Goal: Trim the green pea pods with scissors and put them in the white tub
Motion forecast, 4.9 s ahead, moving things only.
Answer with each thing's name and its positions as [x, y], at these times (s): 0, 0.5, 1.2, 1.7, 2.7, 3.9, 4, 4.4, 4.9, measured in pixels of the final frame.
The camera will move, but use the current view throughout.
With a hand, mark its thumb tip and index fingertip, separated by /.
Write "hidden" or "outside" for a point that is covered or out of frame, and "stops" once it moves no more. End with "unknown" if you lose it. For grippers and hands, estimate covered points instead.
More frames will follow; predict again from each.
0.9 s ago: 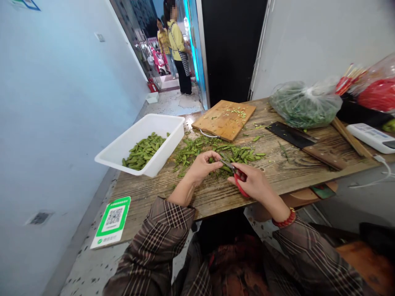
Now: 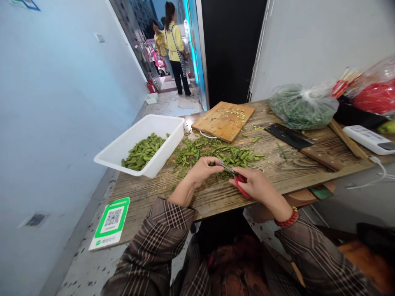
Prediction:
red-handled scissors: [235, 175] [238, 172] [235, 174] [248, 171] [238, 171] [234, 177] [235, 178] [250, 171] [252, 173]
green pea pod: hidden hidden hidden [210, 153] [216, 159] [216, 165] [217, 166] [197, 154] hidden
left hand: [226, 169]/[224, 169] [221, 160]/[219, 158] [222, 161]/[219, 161] [211, 155]/[212, 155] [221, 161]/[218, 160] [225, 170]/[221, 170] [225, 171]/[222, 171] [201, 145]/[201, 152] [210, 160]/[213, 158]
right hand: [231, 181]/[229, 173] [231, 177]/[232, 166] [230, 176]/[230, 166] [240, 173]/[242, 164] [231, 178]/[233, 165] [230, 183]/[228, 174] [230, 184]/[228, 176] [243, 174]/[241, 166] [245, 176]/[244, 166]

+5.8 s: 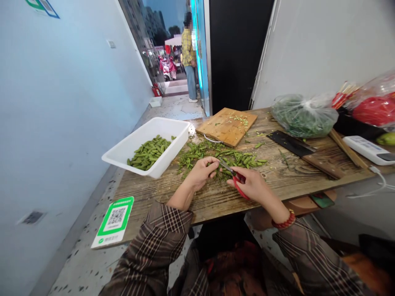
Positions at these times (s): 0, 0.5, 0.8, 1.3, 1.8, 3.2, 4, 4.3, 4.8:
red-handled scissors: [235, 176] [234, 175] [232, 177] [234, 176] [233, 175] [284, 164] [293, 164] [291, 163] [281, 168]
left hand: [223, 163]/[221, 165] [224, 169]/[224, 171] [225, 171]/[225, 172] [221, 166]/[219, 167] [217, 161]/[214, 160] [157, 138]/[152, 135] unknown
right hand: [227, 182]/[228, 172] [228, 181]/[228, 171] [226, 182]/[225, 171] [229, 179]/[230, 170] [228, 179]/[228, 169] [278, 162]/[275, 158] [287, 161]/[281, 157] [287, 160]/[280, 156] [275, 167]/[270, 161]

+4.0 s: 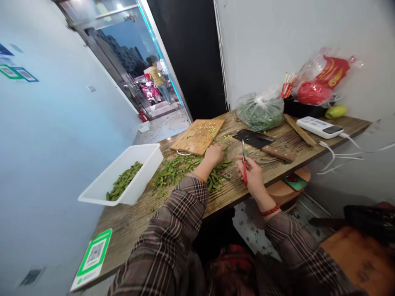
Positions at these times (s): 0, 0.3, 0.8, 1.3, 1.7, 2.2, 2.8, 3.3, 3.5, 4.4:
red-handled scissors: [244, 163] [243, 162] [238, 169] [214, 181] [212, 185] [219, 184] [213, 183] [225, 177] [223, 179] [214, 181]
green pea pod: hidden hidden [204, 164] [202, 173] [196, 178] [194, 173] [199, 175] [180, 170] hidden hidden
right hand: [237, 162]/[237, 158] [236, 161]/[236, 158] [229, 170]/[229, 164] [210, 188]/[210, 175] [209, 190]/[208, 178] [213, 188]/[214, 176] [207, 188]/[209, 176] [217, 178]/[218, 171] [216, 181]/[216, 172] [208, 188]/[207, 175]

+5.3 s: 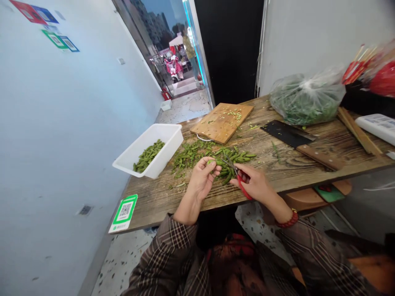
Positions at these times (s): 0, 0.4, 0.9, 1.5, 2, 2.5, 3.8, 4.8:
red-handled scissors: [238, 176] [239, 179] [245, 175] [272, 160] [260, 167] [253, 171] [260, 170] [268, 167]
green pea pod: [212, 162] [219, 174] [216, 169] hidden hidden hidden hidden hidden
green pea pod: hidden hidden hidden hidden [237, 150] [240, 162] [229, 157] hidden
left hand: [218, 163]/[213, 161] [228, 171]/[224, 171] [220, 161]/[216, 162] [253, 156]/[253, 155] [243, 153]/[242, 154] [248, 164]/[247, 166] [233, 151]/[230, 152] [231, 156]/[228, 156]
right hand: [232, 181]/[232, 168] [232, 183]/[233, 170] [240, 178]/[239, 168] [265, 158]/[262, 154] [252, 168]/[252, 159] [247, 175]/[246, 165] [253, 173]/[253, 163] [258, 169]/[258, 160]

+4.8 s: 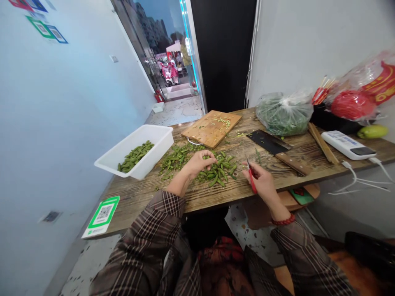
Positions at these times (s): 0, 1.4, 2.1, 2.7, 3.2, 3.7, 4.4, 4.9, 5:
red-handled scissors: [250, 171] [236, 179] [234, 179] [249, 169] [255, 169] [252, 170] [248, 172] [232, 166] [226, 163]
green pea pod: [210, 157] [214, 162] [216, 164] hidden hidden hidden hidden hidden hidden
green pea pod: hidden hidden hidden hidden hidden hidden [181, 167] [208, 160] [211, 162]
left hand: [218, 160]/[215, 160] [222, 162]/[218, 162] [223, 164]/[218, 163] [162, 142]/[161, 135] [221, 156]/[224, 157] [169, 172]/[174, 169] [184, 163]/[183, 165] [205, 162]/[204, 157] [205, 165]/[207, 157]
right hand: [241, 172]/[242, 164] [229, 182]/[230, 170] [229, 181]/[230, 172] [241, 167]/[241, 163] [246, 169]/[246, 164] unknown

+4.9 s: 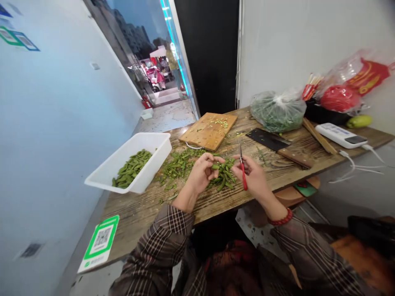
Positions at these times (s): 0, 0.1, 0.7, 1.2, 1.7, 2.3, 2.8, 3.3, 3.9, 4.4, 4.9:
red-handled scissors: [243, 167] [237, 165] [234, 165] [231, 174] [229, 176] [231, 178] [234, 180] [244, 178] [243, 181] [232, 182] [236, 181]
left hand: [215, 166]/[212, 161] [215, 169]/[215, 161] [216, 167]/[217, 165] [217, 166]/[216, 166] [222, 171]/[221, 173] [215, 165]/[212, 165] [216, 167]/[214, 166] [220, 175]/[221, 174] [218, 173]/[217, 172] [223, 176]/[223, 176] [224, 174]/[223, 175]
right hand: [231, 169]/[234, 160] [225, 168]/[228, 159] [224, 168]/[228, 158] [223, 179]/[224, 166] [224, 182]/[223, 170] [223, 183]/[225, 171] [227, 184]/[228, 175] [237, 181]/[239, 171] [235, 184]/[236, 173] [225, 186]/[226, 175] [228, 184]/[228, 177]

